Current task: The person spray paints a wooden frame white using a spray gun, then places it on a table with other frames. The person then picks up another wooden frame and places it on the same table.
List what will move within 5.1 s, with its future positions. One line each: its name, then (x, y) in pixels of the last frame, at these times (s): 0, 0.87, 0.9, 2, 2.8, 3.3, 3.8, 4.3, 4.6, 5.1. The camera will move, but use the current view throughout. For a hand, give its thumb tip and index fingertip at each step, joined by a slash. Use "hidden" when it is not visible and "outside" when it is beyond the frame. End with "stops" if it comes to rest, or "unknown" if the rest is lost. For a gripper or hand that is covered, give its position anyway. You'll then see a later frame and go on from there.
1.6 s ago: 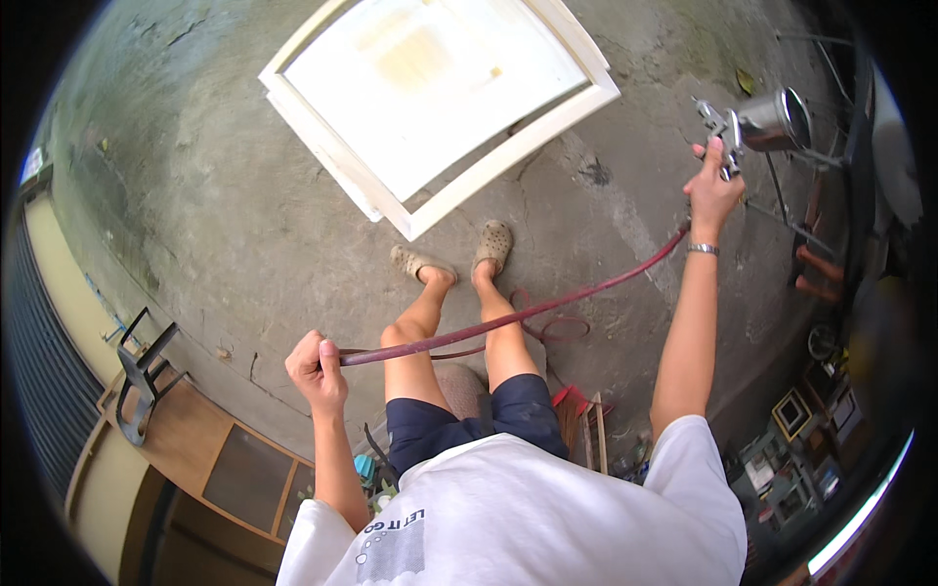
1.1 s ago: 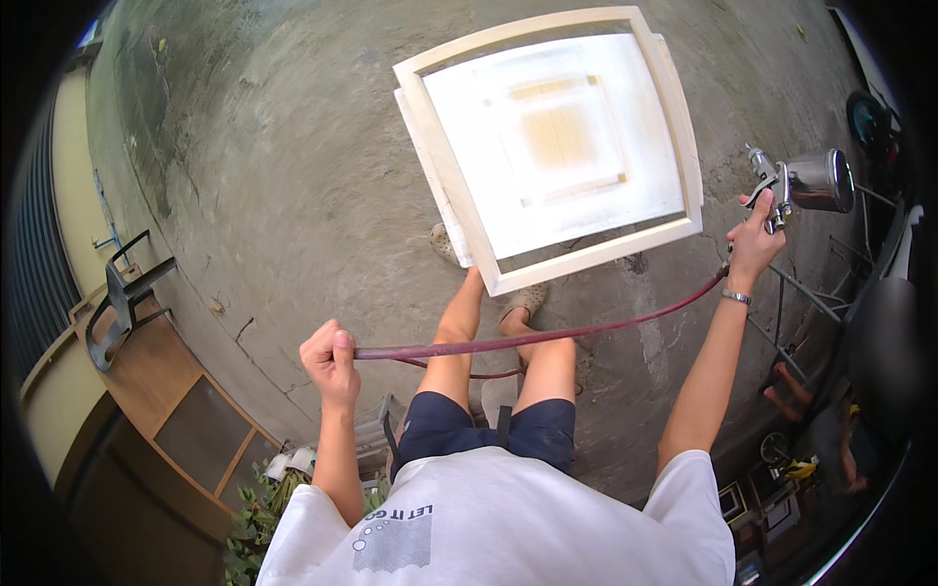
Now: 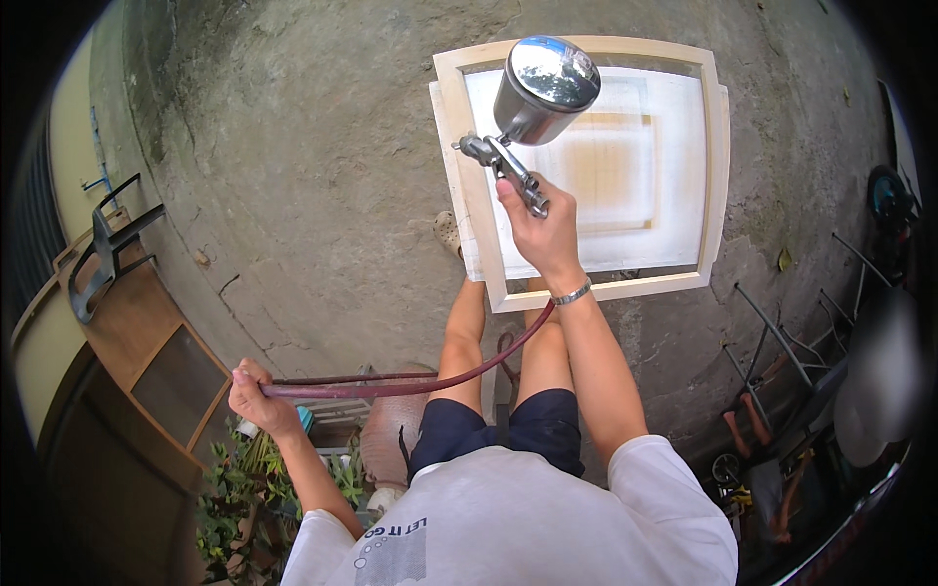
silver spray gun: (520, 132) (764, 128) (775, 135) (513, 114) (695, 63) (791, 99) (787, 91) (629, 40) (510, 40) (534, 97)
red air hose: (425, 387) (588, 307) (596, 305) (392, 386) (509, 329) (600, 284) (599, 302) (471, 342) (412, 358) (415, 368)
left hand: (234, 370)/(261, 392) (352, 358)/(357, 381) (359, 359)/(362, 382) (205, 339)/(229, 365) (242, 308)/(265, 341) (329, 286)/(336, 320) (333, 294)/(339, 322) (228, 325)/(253, 351) (208, 338)/(232, 362) (217, 326)/(241, 354)
right hand: (506, 179)/(517, 194) (741, 137)/(728, 149) (748, 139)/(736, 152) (484, 169)/(494, 180) (670, 84)/(667, 112) (772, 100)/(762, 124) (766, 98)/(755, 121) (604, 70)/(607, 100) (491, 85)/(509, 105) (514, 144)/(527, 167)

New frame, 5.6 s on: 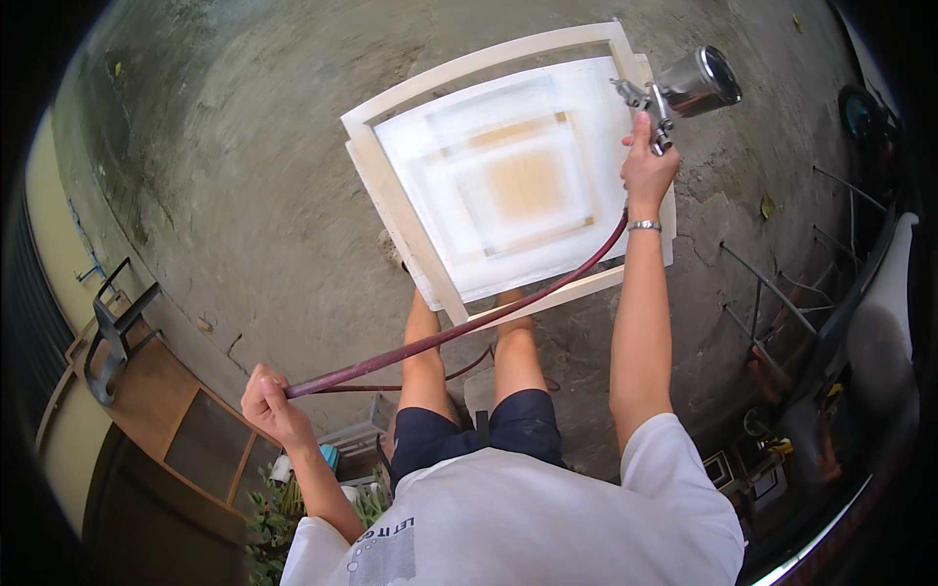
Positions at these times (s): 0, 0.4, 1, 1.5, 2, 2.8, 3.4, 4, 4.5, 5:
silver spray gun: (671, 97) (748, 85) (397, 130) (462, 311) (550, 423) (520, 456) (360, 430) (441, 469) (392, 365) (336, 292)
red air hose: (476, 324) (501, 301) (379, 389) (388, 385) (397, 378) (339, 381) (212, 308) (284, 355) (223, 273) (176, 239)
left hand: (261, 375)/(283, 393) (277, 374)/(294, 390) (244, 376)/(243, 385) (313, 357)/(299, 354) (323, 318)/(318, 314) (273, 302)/(260, 301) (178, 209)/(169, 197) (233, 274)/(225, 255) (195, 164)/(176, 165) (172, 117)/(151, 137)
right hand: (639, 114)/(630, 130) (712, 83)/(699, 105) (386, 188)/(409, 194) (401, 369)/(420, 348) (489, 438)/(486, 414) (488, 447)/(492, 423) (332, 411)/(335, 392) (423, 444)/(412, 428) (360, 344)/(352, 334) (292, 272)/(286, 272)

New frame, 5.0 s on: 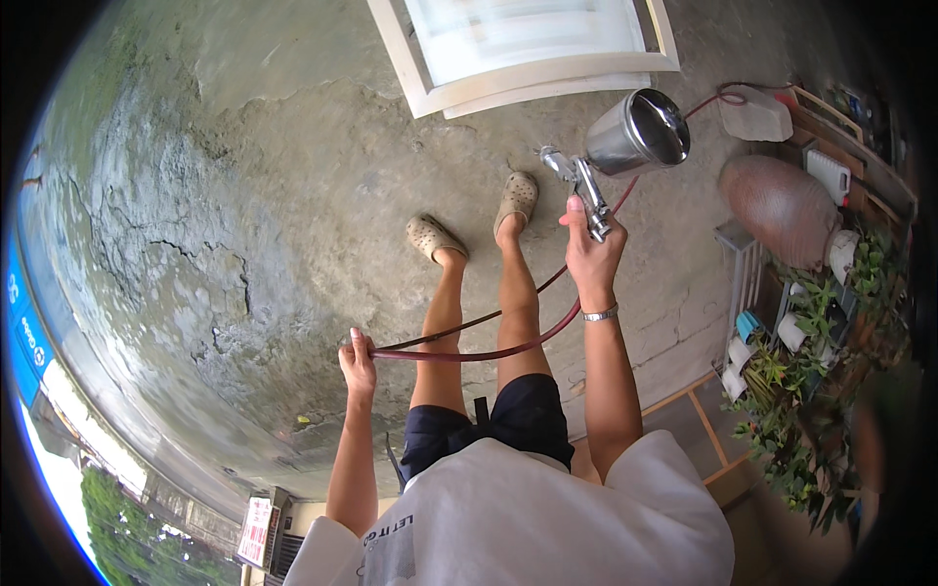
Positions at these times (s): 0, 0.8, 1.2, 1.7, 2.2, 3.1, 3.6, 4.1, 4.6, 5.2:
silver spray gun: (608, 155) (634, 132) (708, 127) (778, 123) (673, 102) (524, 160) (723, 127) (817, 105) outside outside
red air hose: (484, 356) (506, 348) (562, 310) (620, 277) (536, 334) (490, 377) (581, 307) (665, 257) (635, 156) (526, 143)
left hand: (352, 326)/(365, 358) (374, 324)/(385, 357) (426, 299)/(422, 331) (482, 275)/(466, 307) (397, 289)/(394, 324) (385, 305)/(384, 338) (461, 299)/(445, 322) (538, 315)/(515, 332) (491, 275)/(471, 303) (400, 302)/(410, 351)
right hand: (572, 198)/(569, 213) (600, 172)/(599, 185) (679, 149)/(668, 163) (745, 131)/(729, 149) (644, 139)/(636, 157) (521, 218)/(532, 225) (695, 149)/(684, 165) (795, 108)/(772, 117) outside outside

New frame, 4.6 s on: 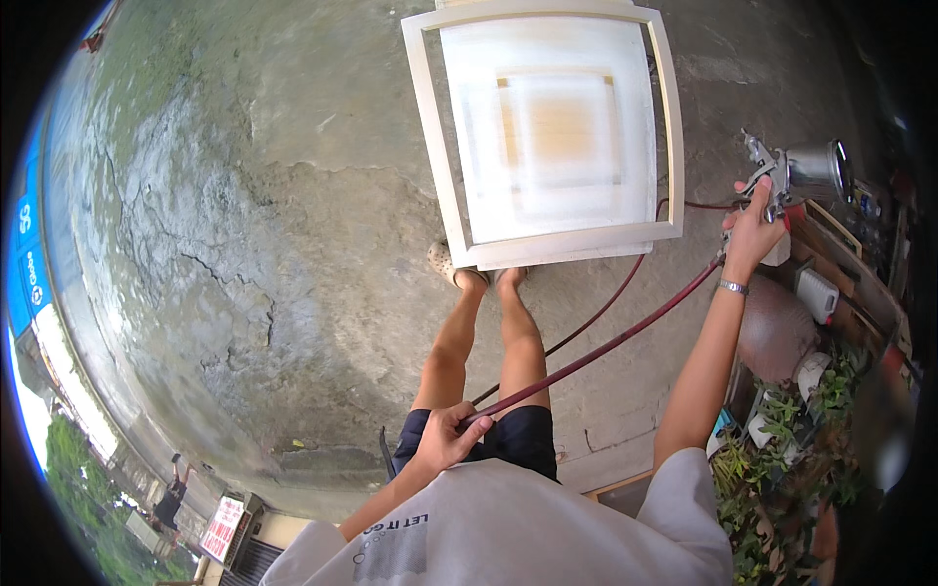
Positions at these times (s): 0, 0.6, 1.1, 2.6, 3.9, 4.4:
silver spray gun: (788, 171) (616, 58) (495, 47) (710, 61) (430, 25) (565, 5)
red air hose: (608, 346) (534, 315) (497, 323) (608, 259) (491, 319) (542, 309)
left hand: (491, 419)/(475, 429) (431, 427)/(431, 453) (395, 434)/(405, 461) (524, 368)/(494, 394) (367, 433)/(381, 457) (410, 419)/(409, 441)
right hand: (767, 176)/(739, 186) (583, 86)/(576, 114) (471, 88)/(474, 108) (686, 69)/(675, 94) (415, 63)/(428, 85) (541, 32)/(556, 60)

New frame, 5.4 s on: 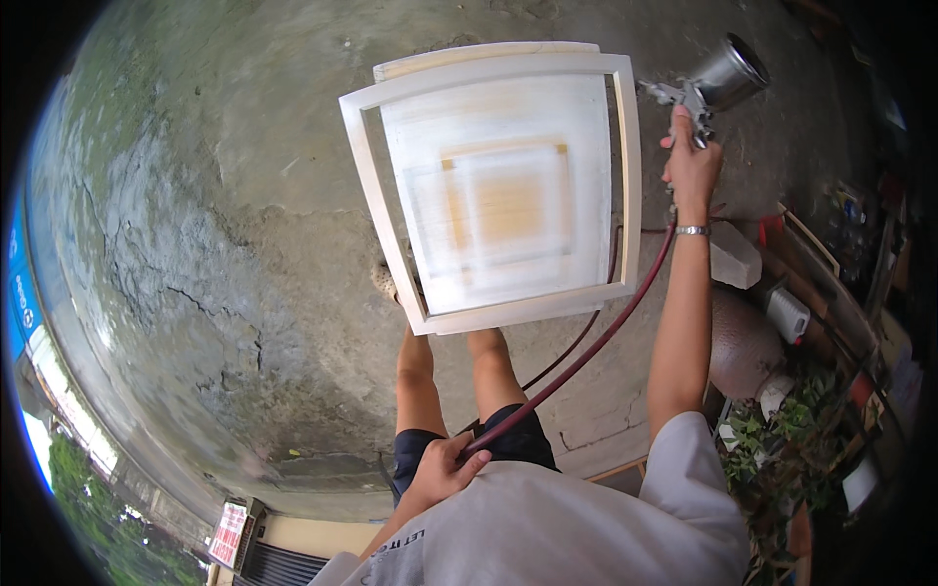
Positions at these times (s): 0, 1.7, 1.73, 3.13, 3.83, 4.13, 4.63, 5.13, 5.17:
silver spray gun: (703, 91) (576, 524) (575, 528) outside (366, 562) (345, 534) (310, 480) (279, 340) (278, 327)
red air hose: (594, 349) (418, 417) (418, 418) (349, 438) (252, 355) (251, 352) (221, 343) (194, 248) (194, 239)
left hand: (488, 453)/(467, 460) (361, 371)/(364, 369) (361, 368)/(364, 366) (289, 408)/(289, 396) (235, 318)/(242, 293) (239, 302)/(246, 276) (214, 268)/(222, 249) (208, 176)/(224, 164) (210, 170)/(225, 158)
right hand: (675, 107)/(666, 147) (539, 511)/(550, 488) (537, 515)/(549, 492) outside/(396, 582) (325, 499)/(335, 480) (290, 488)/(301, 469) (295, 454)/(297, 438) (253, 308)/(250, 300) (249, 295)/(249, 289)

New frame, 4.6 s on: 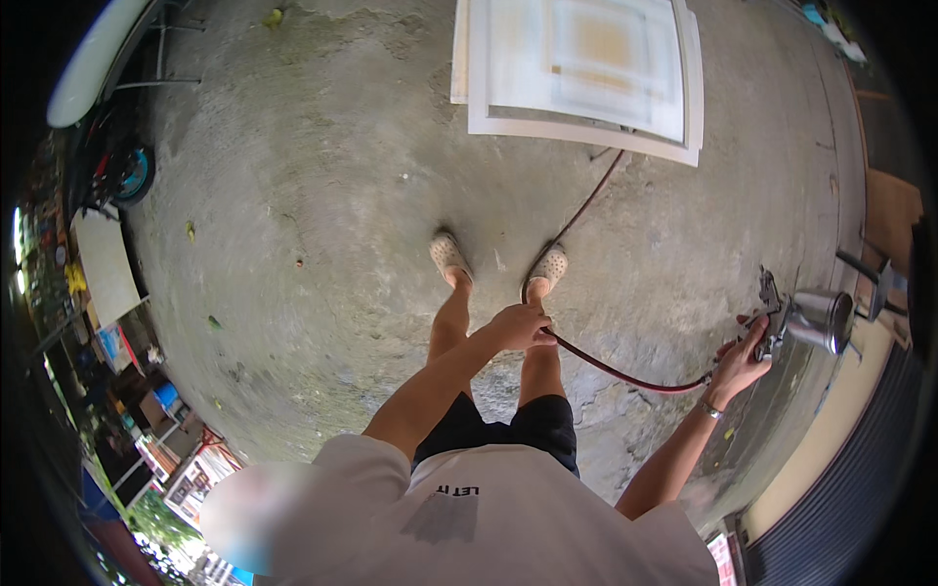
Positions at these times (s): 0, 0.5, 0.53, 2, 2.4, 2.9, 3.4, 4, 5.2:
silver spray gun: (791, 318) (659, 241) (647, 236) (720, 219) (776, 233) (698, 187) (601, 165) (450, 199) (765, 215)
red air hose: (623, 377) (522, 358) (515, 354) (572, 325) (614, 306) (555, 325) (486, 316) (537, 188) (609, 314)
left hand: (554, 342)/(541, 331) (466, 313)/(464, 297) (461, 310)/(459, 294) (510, 286)/(501, 273) (541, 276)/(526, 268) (494, 278)/(487, 266) (453, 269)/(452, 255) (433, 285)/(436, 269) (532, 281)/(522, 272)
right hand: (764, 317)/(750, 315) (619, 257)/(610, 267) (606, 255)/(598, 264) (690, 224)/(679, 240) (748, 223)/(735, 233) (664, 199)/(658, 218) (560, 190)/(565, 205) (435, 254)/(446, 240) (741, 213)/(727, 224)

